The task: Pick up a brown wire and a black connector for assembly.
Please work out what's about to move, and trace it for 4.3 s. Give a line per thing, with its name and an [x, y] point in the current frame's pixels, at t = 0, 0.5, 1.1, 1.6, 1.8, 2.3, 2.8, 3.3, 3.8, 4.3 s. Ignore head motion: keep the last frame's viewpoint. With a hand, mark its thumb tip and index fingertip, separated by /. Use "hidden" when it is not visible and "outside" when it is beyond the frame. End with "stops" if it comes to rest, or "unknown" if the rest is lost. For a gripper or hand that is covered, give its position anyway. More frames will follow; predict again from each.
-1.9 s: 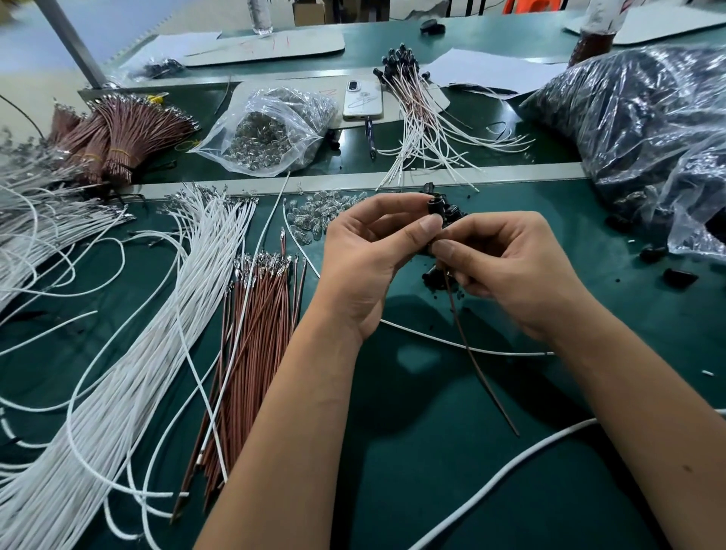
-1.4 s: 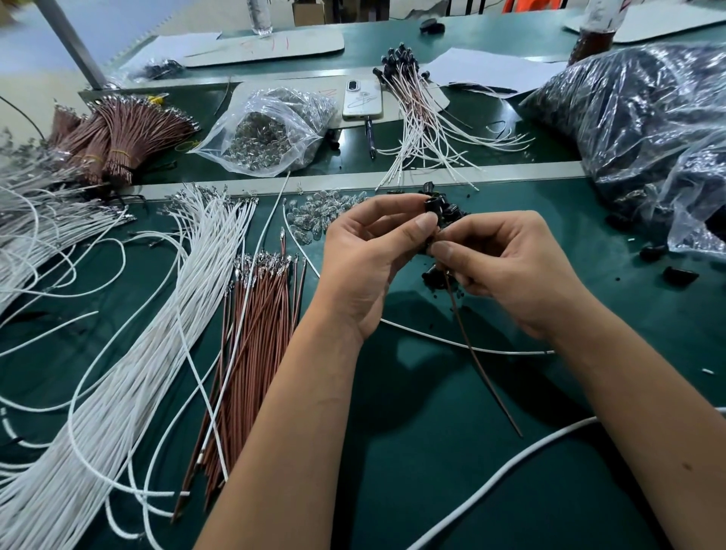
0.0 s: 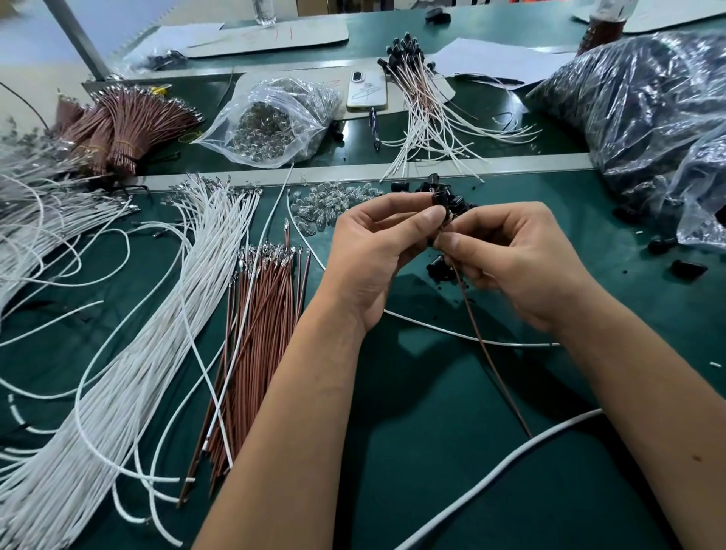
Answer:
black connector socket: [441, 206] [444, 202] [452, 208] [458, 212] [458, 212] [459, 207] [439, 202] [434, 214] [434, 209] [434, 215]
brown wire: [479, 337] [476, 332] [474, 323] [473, 320] [472, 320] [473, 318] [488, 329] [492, 334] [480, 328] [489, 328]
left hand: [437, 222]/[435, 208] [446, 228]/[439, 207] [461, 236]/[458, 204] [461, 240]/[457, 189] [461, 241]/[456, 193] [459, 235]/[451, 186] [421, 196]/[437, 203] [433, 216]/[430, 216] [432, 210]/[436, 214] [437, 209]/[441, 221]
right hand: [439, 241]/[440, 249] [439, 236]/[444, 239] [442, 231]/[446, 218] [441, 228]/[442, 209] [442, 228]/[443, 212] [443, 223]/[452, 232] [446, 219]/[442, 240] [439, 229]/[431, 251] stops

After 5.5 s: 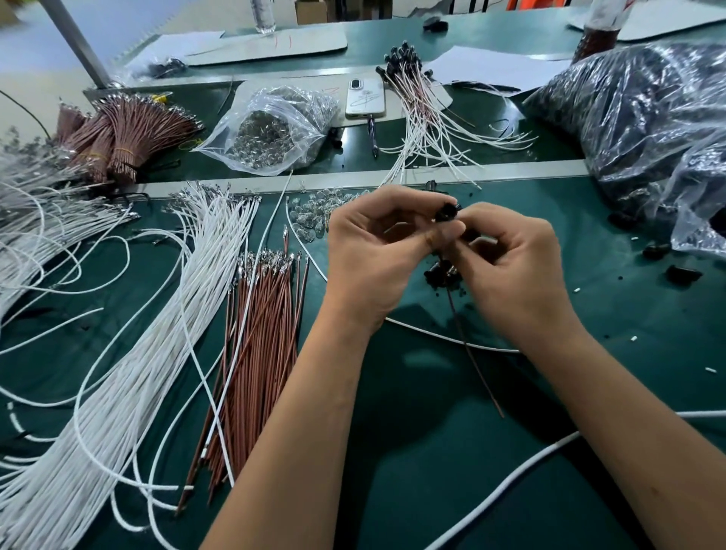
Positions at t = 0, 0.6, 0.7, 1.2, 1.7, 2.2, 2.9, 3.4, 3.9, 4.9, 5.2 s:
black connector socket: [447, 212] [459, 215] [460, 214] [457, 209] [331, 193] [212, 238] [254, 217] [377, 182] [424, 240] stops
brown wire: [459, 325] [463, 320] [462, 322] [454, 319] [395, 331] [278, 354] [341, 328] [386, 309] [399, 351] [406, 330] [403, 331]
white wire: [396, 322] [396, 322] [396, 322] [396, 322] [396, 322] [384, 320] [371, 318] [455, 159] [492, 135] [552, 146] [558, 141]
left hand: [455, 234]/[446, 200] [469, 239]/[461, 195] [470, 240]/[464, 213] [464, 238]/[455, 219] [344, 202]/[337, 199] [230, 239]/[222, 244] [267, 218]/[255, 222] [387, 192]/[376, 190] [445, 252]/[430, 238] [438, 257]/[429, 232] [431, 261]/[432, 232]
right hand: [436, 231]/[429, 234] [455, 218]/[445, 215] [452, 220]/[443, 219] [447, 227]/[457, 246] [348, 221]/[364, 256] [267, 233]/[277, 228] [399, 316]/[428, 305] [453, 178]/[460, 180] [461, 190]/[457, 198] [467, 190]/[475, 184] [461, 196]/[468, 191]

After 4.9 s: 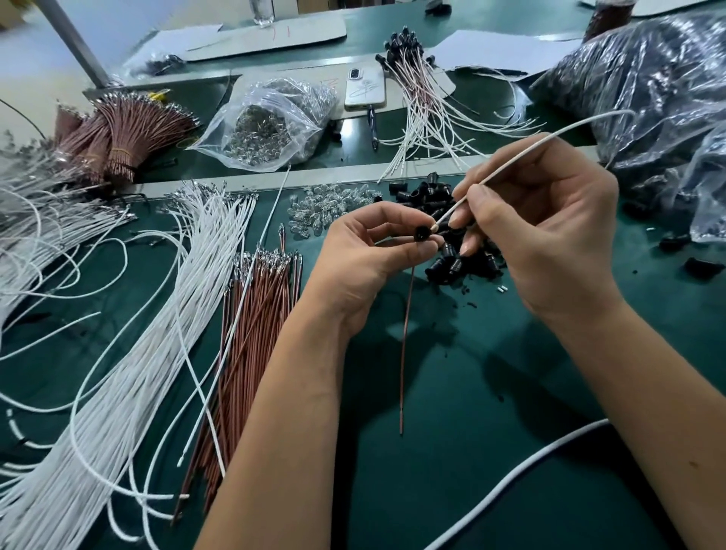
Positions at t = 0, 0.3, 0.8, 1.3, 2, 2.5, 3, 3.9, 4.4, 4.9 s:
black connector socket: [422, 234] [423, 233] [425, 237] [424, 238] [440, 228] [421, 201] [418, 201] [421, 196] [427, 197] [442, 207]
brown wire: [405, 332] [403, 333] [399, 336] [394, 338] [408, 321] [408, 329] [398, 326] [392, 325] [392, 313] [408, 272]
white wire: [556, 134] [563, 129] [580, 134] [579, 185] [582, 144] [484, 112] [404, 145] [417, 348] [408, 382] [384, 400]
left hand: [437, 255]/[428, 229] [431, 259]/[432, 228] [430, 260]/[434, 229] [432, 262]/[434, 232] [444, 244]/[446, 234] [424, 210]/[429, 204] [420, 206]/[433, 204] [427, 211]/[424, 202] [432, 214]/[426, 198] [447, 229]/[442, 205]
right hand: [467, 184]/[475, 177] [460, 190]/[468, 185] [454, 202]/[461, 199] [448, 212]/[448, 212] [445, 221]/[442, 226] [419, 233]/[426, 250] [418, 259]/[427, 282] [416, 299]/[427, 324] [417, 295]/[428, 315] [425, 246]/[431, 261]

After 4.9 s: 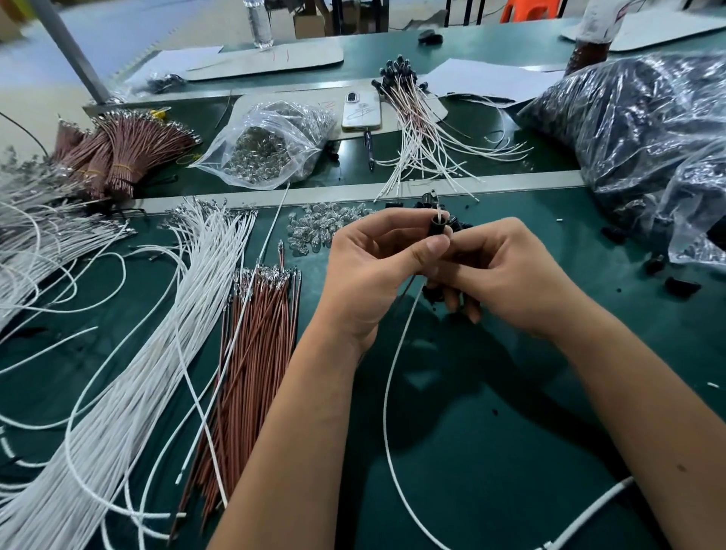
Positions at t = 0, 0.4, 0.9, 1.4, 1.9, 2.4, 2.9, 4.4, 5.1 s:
brown wire: [406, 289] [393, 243] [396, 240] [400, 237] [397, 238] [409, 248] [422, 259] [416, 260] [312, 291]
white wire: [385, 414] [393, 426] [387, 423] [385, 421] [381, 423] [371, 408] [364, 400] [348, 410] [345, 411]
left hand: [443, 248]/[438, 226] [451, 257]/[440, 230] [448, 259]/[446, 230] [442, 259]/[439, 232] [445, 261]/[439, 235] [452, 264]/[448, 236] [452, 262]/[449, 235] [448, 262]/[428, 226] [454, 266]/[442, 227]
right hand: [422, 264]/[427, 279] [435, 243]/[432, 235] [442, 248]/[440, 253] [437, 251]/[434, 257] [436, 243]/[430, 248] [438, 245]/[438, 253] [447, 239]/[444, 250] [440, 241]/[442, 255] [447, 242]/[449, 253]

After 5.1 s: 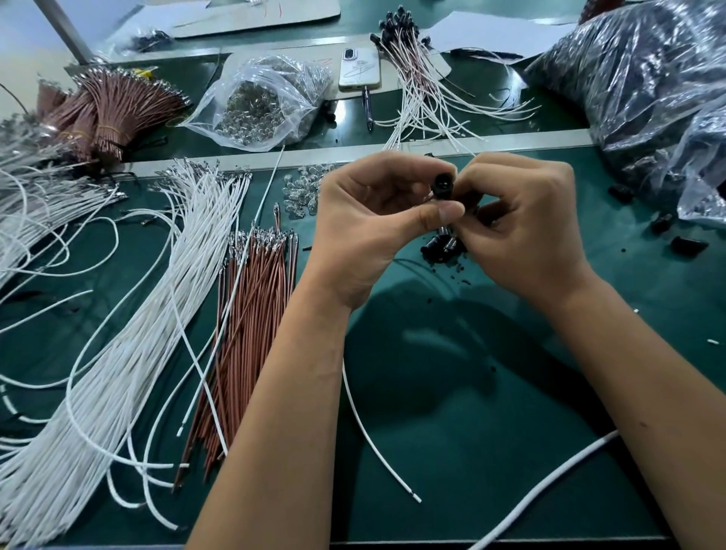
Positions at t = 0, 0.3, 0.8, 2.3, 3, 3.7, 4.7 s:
black connector socket: [442, 185] [441, 188] [440, 191] [419, 166] [417, 160] [297, 169] [423, 200]
brown wire: [309, 248] [308, 249] [306, 247] [408, 262] [404, 259] [365, 246] hidden
white wire: [344, 369] [345, 371] [343, 427] [399, 269] [344, 514] [345, 509] [349, 508]
left hand: [455, 221]/[444, 180] [454, 219]/[443, 184] [452, 221]/[436, 193] [425, 183]/[412, 176] [429, 180]/[414, 175] [309, 167]/[308, 183] [430, 218]/[423, 197]
right hand: [448, 198]/[450, 209] [450, 199]/[448, 211] [442, 206]/[454, 217] [421, 200]/[426, 233] [412, 206]/[425, 234] [364, 170]/[374, 198] [445, 171]/[451, 165]

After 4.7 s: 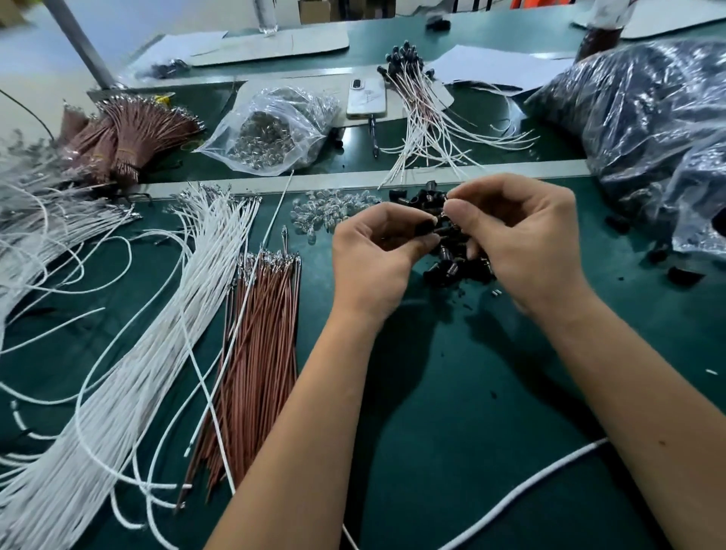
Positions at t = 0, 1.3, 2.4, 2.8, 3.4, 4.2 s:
black connector socket: [425, 228] [413, 234] [436, 229] stops
small clear bulb: [445, 211] [431, 228] [443, 221] stops
left hand: [432, 244]/[425, 226] [427, 241]/[422, 227] [441, 247]/[433, 231] [443, 248]/[436, 238] [440, 248]/[432, 238] [443, 244]/[438, 234]
right hand: [447, 202]/[453, 197] [435, 232]/[439, 230] [448, 217]/[442, 217] [453, 223]/[448, 224] [448, 227]/[444, 230] [448, 220]/[454, 230]

